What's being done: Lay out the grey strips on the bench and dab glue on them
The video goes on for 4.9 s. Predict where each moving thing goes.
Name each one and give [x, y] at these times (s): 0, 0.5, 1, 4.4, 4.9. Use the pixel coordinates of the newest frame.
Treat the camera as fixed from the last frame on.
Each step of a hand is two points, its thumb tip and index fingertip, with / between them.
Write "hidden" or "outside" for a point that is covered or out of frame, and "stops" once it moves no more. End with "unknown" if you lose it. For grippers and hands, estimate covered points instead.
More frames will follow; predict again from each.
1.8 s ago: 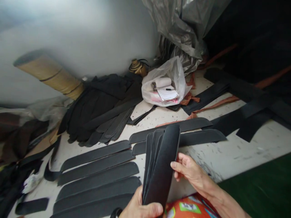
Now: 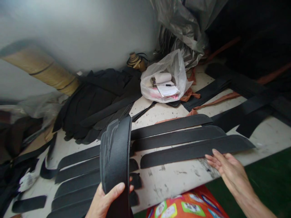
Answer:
stack of grey strips: [116, 163] [134, 162] [153, 160] hidden hidden
grey strip: hidden hidden [165, 160] [223, 182] [215, 181]
right hand: [211, 152]/[220, 156] [211, 151]/[214, 156] [171, 164]/[169, 165] [220, 173]/[211, 169] [200, 151]/[193, 145]

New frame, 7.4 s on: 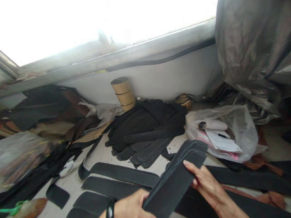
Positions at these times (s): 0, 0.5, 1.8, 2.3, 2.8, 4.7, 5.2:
stack of grey strips: [176, 180] [161, 135] [160, 143] stops
left hand: outside [153, 152]/[156, 138] [180, 189]/[181, 188] outside outside outside outside
right hand: [184, 162]/[188, 171] [175, 126]/[174, 127] [262, 209]/[253, 198] outside outside unknown

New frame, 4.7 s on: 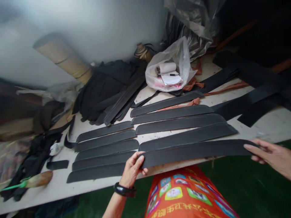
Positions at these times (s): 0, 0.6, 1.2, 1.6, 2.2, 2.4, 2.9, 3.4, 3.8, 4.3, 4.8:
grey strip: [187, 137] [187, 137] [187, 137] [181, 140] [181, 144] stops
grey strip: [196, 150] [186, 157] [182, 157] [181, 160] stops
grey strip: [180, 124] [180, 124] [180, 124] [180, 124] [174, 122] [179, 122] [182, 125] [173, 127] [162, 130] stops
left hand: [145, 157]/[144, 156] [136, 162]/[136, 162] [144, 164]/[143, 159] [151, 154]/[154, 147] [152, 137]/[153, 130] [153, 128]/[153, 121] [158, 126]/[155, 117] [141, 140]/[141, 134] [106, 156]/[108, 151] [101, 171]/[101, 162] [103, 174]/[102, 163]

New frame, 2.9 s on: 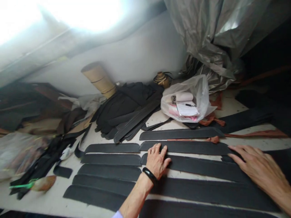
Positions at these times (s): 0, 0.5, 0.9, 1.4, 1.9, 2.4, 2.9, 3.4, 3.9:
grey strip: [198, 168] [186, 165] [172, 164] stops
grey strip: [98, 198] [98, 198] [98, 198] [98, 198] [98, 198] [103, 211] [98, 210] [109, 207] [109, 207]
left hand: [169, 160]/[167, 148] [147, 173]/[149, 165] [109, 180]/[112, 174] [100, 195]/[103, 183] [101, 199]/[103, 186] [102, 203]/[103, 187] [78, 212]/[80, 198] [47, 214]/[43, 204] [46, 184]/[40, 184]
right hand: [234, 155]/[231, 148] [210, 168]/[204, 156] [197, 164]/[195, 156] [140, 171]/[134, 169] [136, 187]/[129, 183] [126, 202]/[120, 206] [116, 208]/[113, 201] [71, 197]/[77, 187] [89, 214]/[105, 202]

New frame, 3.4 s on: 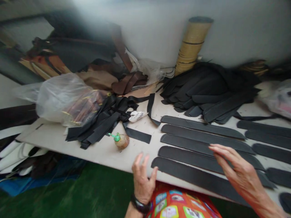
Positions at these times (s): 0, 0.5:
left hand: [154, 168]/[149, 156] [132, 137]/[116, 135]
right hand: [217, 158]/[210, 150] outside/[280, 176]

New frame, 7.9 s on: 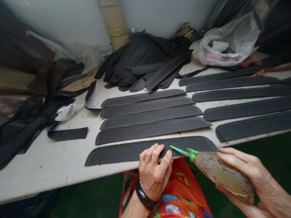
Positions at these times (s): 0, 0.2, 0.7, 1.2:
glue bottle with green nozzle: [222, 174] [221, 178] [221, 175] [232, 182]
right hand: [225, 180]/[220, 160] [223, 185]/[219, 165] [216, 175]/[220, 149] [227, 180]/[226, 163]

